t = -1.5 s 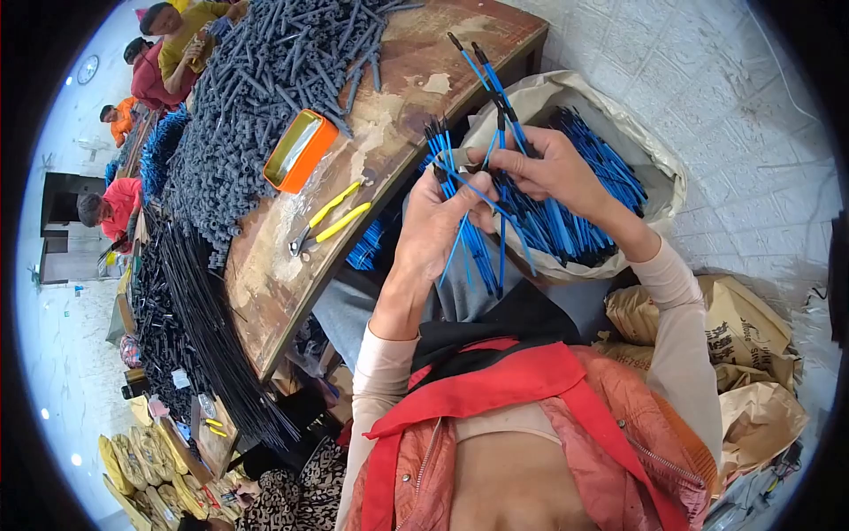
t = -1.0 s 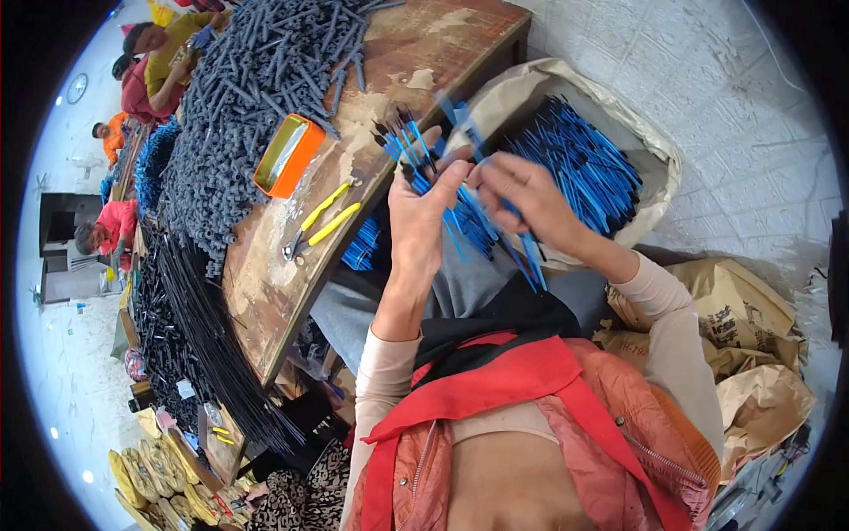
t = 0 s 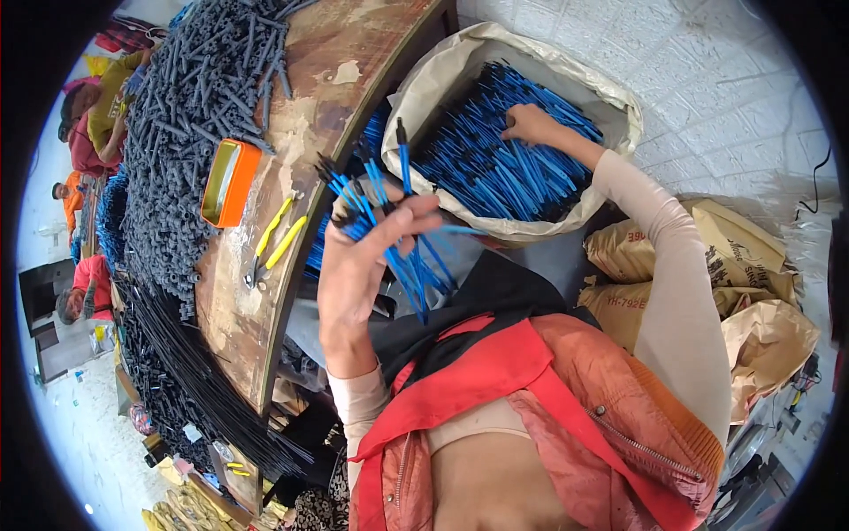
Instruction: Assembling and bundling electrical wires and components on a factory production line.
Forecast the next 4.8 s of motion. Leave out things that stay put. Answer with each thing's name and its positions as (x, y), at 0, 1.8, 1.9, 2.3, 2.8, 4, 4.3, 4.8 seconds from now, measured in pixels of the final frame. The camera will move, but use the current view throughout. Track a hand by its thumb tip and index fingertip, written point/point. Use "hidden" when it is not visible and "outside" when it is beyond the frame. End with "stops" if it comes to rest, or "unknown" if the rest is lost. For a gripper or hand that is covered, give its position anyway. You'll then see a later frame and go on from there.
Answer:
bundle of blue ribs with black tips: (378, 226) (383, 299) (389, 287) (352, 191) (355, 190) (391, 255) (345, 229) (346, 217)
left hand: (403, 215)/(398, 195) (385, 313)/(384, 278) (389, 303)/(391, 270) (357, 161)/(347, 146) (384, 159)/(369, 142) (400, 271)/(396, 236) (324, 210)/(328, 201) (324, 186)/(324, 174)
right hand: (506, 137)/(517, 133) (531, 123)/(530, 117) (533, 123)/(532, 118) (518, 75)/(509, 65) (444, 187)/(440, 185) (504, 141)/(512, 132) (551, 91)/(546, 90) outside

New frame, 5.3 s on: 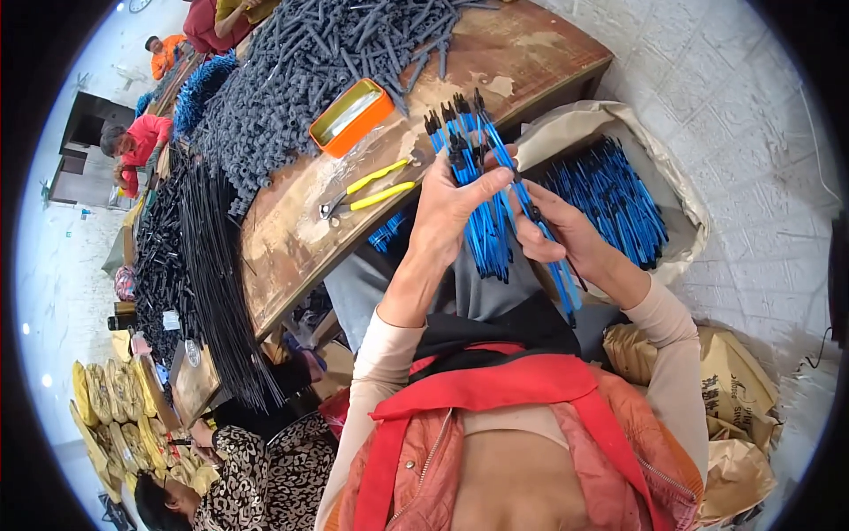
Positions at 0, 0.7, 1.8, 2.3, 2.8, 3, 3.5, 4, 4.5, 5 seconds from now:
bundle of blue ribs with black tips: (474, 186) (449, 236) (309, 244) (324, 289) (320, 255) (303, 262) (295, 273) (297, 283) (312, 280) (328, 282)
left hand: (508, 174)/(492, 144) (438, 225)/(439, 210) (264, 233)/(305, 193) (345, 278)/(340, 258) (326, 239)/(316, 214) (302, 265)/(309, 223) (247, 282)/(301, 231) (255, 294)/(298, 243) (305, 262)/(303, 243) (321, 265)/(322, 245)
right hand: (534, 189)/(510, 198) (523, 264)/(523, 269) (659, 185)/(656, 173) (601, 180)/(597, 159) (402, 244)/(384, 241) (345, 214)/(330, 203) (315, 246)/(306, 240) (308, 280)/(302, 270) (381, 375)/(358, 350) (369, 106)/(365, 98)

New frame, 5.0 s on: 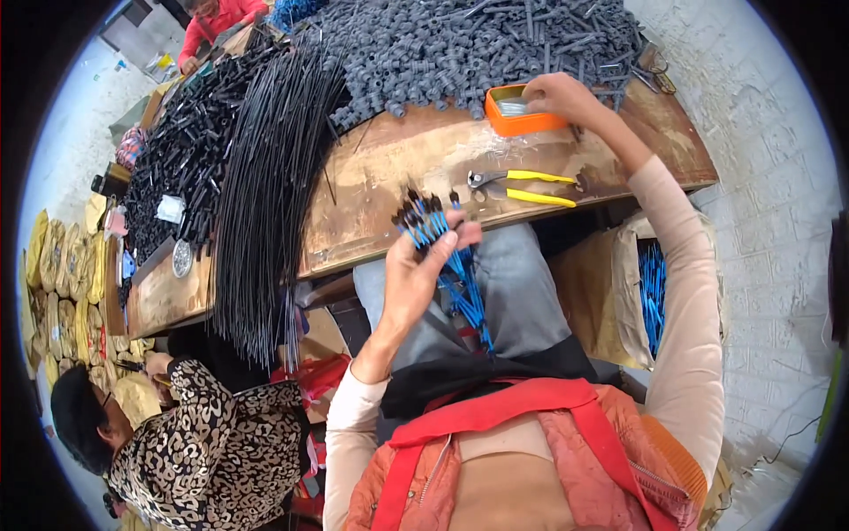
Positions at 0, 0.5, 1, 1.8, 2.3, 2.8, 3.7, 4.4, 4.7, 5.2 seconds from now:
bundle of blue ribs with black tips: (444, 252) (439, 232) (434, 246) (463, 305) (460, 319) (459, 318) (471, 327) (478, 332) stops
thin metal pin: hidden hidden hidden (489, 264) (463, 276) (461, 278) (471, 289) (476, 294) (467, 297) (469, 300)
left hand: (451, 230)/(455, 208) (457, 220)/(459, 192) (448, 226)/(448, 196) (475, 284)/(482, 271) (468, 302)/(478, 294) (468, 301)/(480, 292) (471, 305)/(492, 299) (479, 307)/(501, 304) stops
right hand: (533, 102)/(531, 92) (552, 84)/(550, 79) (473, 312)/(469, 314) (521, 278)/(514, 269) (507, 288)/(474, 272) (512, 292)/(472, 273) (520, 293)/(490, 283) (513, 291)/(495, 286) (510, 296)/(479, 291) (514, 306)/(471, 302)

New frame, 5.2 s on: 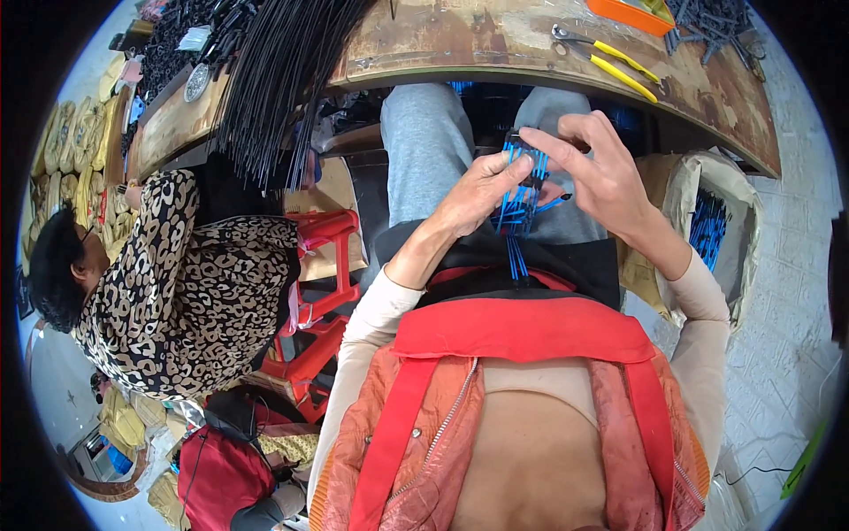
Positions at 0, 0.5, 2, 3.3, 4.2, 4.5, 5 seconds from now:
bundle of blue ribs with black tips: (520, 189) (519, 179) (505, 86) (489, 74) (494, 70) stops
thin metal pin: (523, 137) hidden (496, 40) (476, 34) stops
left hand: (527, 159)/(548, 170) (523, 151)/(549, 160) (528, 62)/(536, 50) (514, 59)/(526, 48) stops
right hand: (568, 166)/(529, 133) (589, 158)/(537, 121) outside (582, 47)/outside (575, 40)/outside (574, 42)/outside (585, 22)/outside

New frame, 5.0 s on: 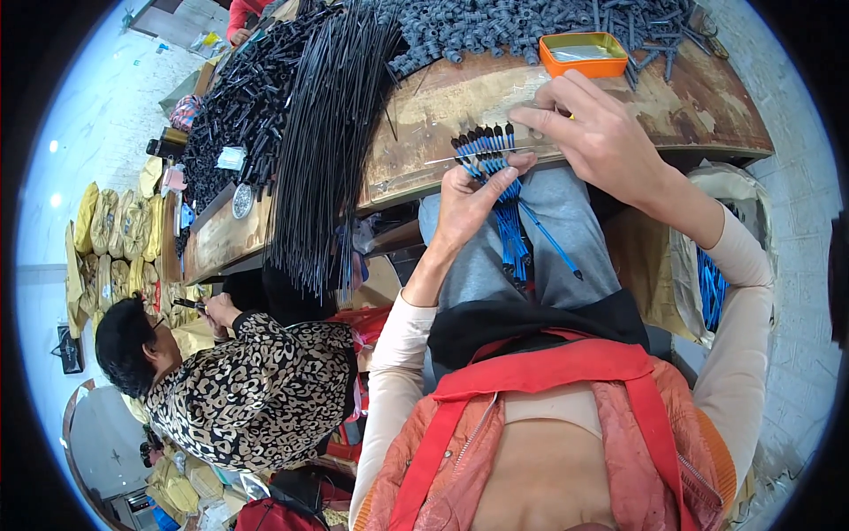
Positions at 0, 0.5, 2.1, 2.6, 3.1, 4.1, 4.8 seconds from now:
thin metal pin: (478, 155) (477, 151) (487, 152) (493, 153) (495, 152) (492, 155) hidden
left hand: (513, 173)/(523, 159) (514, 170)/(522, 156) (521, 173)/(531, 161) (526, 176)/(538, 165) (524, 175)/(534, 162) (526, 178)/(538, 165) (539, 173)/(551, 154)
right hand: (556, 130)/(521, 111) (551, 134)/(518, 108) (550, 136)/(518, 117) (553, 132)/(519, 120) (545, 139)/(504, 119) (584, 119)/(562, 104) (552, 67)/(507, 80)

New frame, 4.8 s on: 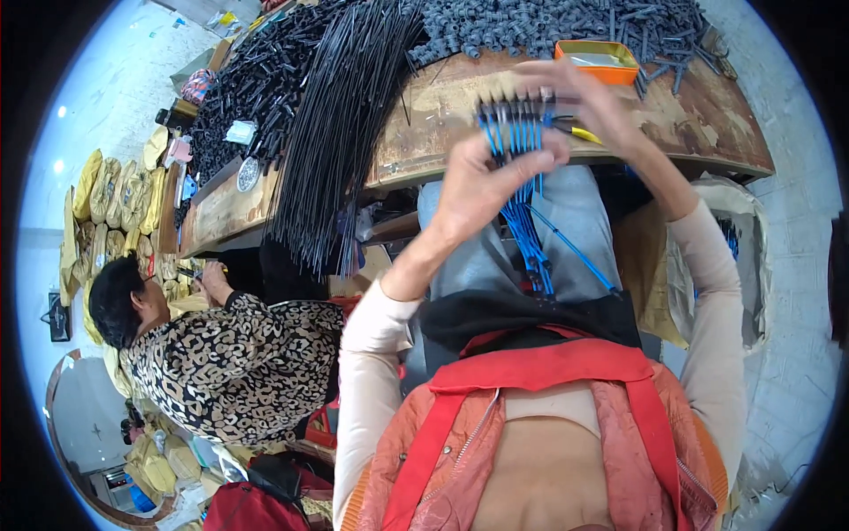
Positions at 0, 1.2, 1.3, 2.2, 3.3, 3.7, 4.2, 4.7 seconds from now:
bundle of blue ribs with black tips: (520, 179) (441, 180) (441, 174) (499, 214) (503, 167) (486, 153) (492, 191) (492, 182)
thin metal pin: hidden hidden hidden (488, 260) (495, 123) (484, 146) (472, 174) (487, 178)
thin metal pin: (517, 101) hidden hidden (493, 217) (488, 103) (471, 88) (485, 150) (491, 158)
left hand: (546, 155)/(558, 140) (411, 174)/(394, 160) (411, 163)/(395, 145) (503, 238)/(516, 228) (517, 159)/(517, 139) (453, 174)/(446, 153) (500, 183)/(505, 142) (503, 182)/(511, 146)
right hand: (564, 65)/(521, 74) (536, 217)/(484, 203) (535, 218)/(484, 207) (521, 166)/(479, 184) (488, 152)/(477, 144) (465, 120)/(456, 117) (480, 183)/(467, 169) (591, 56)/(587, 49)

